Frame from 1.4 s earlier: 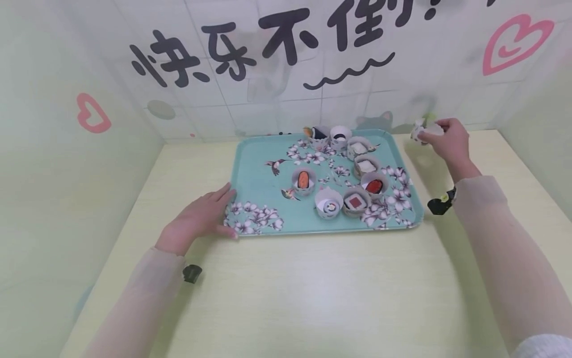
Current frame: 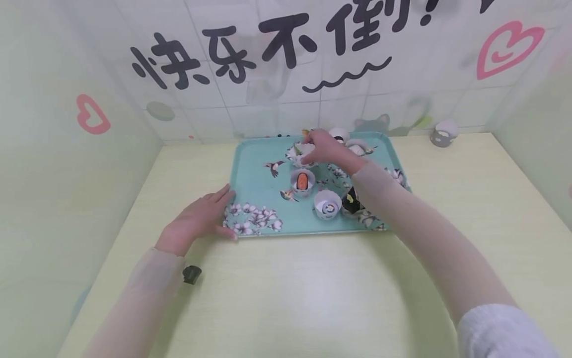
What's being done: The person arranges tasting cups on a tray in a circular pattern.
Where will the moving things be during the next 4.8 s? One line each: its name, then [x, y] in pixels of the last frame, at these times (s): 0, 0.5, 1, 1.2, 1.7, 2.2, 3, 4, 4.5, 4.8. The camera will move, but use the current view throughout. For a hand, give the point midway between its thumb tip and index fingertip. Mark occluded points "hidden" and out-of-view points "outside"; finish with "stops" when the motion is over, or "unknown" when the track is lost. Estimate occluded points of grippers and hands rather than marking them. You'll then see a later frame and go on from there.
white tasting cup with green food: [301, 153] [295, 162] [289, 166] stops
right hand: [295, 153] [290, 161] [290, 158] [297, 151] [335, 127] [381, 114] [432, 113] [447, 123] [442, 130] [440, 131]

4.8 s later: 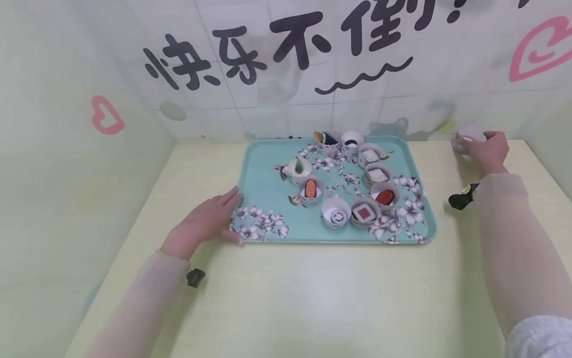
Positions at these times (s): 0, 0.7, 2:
white paper tasting cup: [468, 140] [448, 133] hidden
right hand: [465, 136] [443, 128] unknown

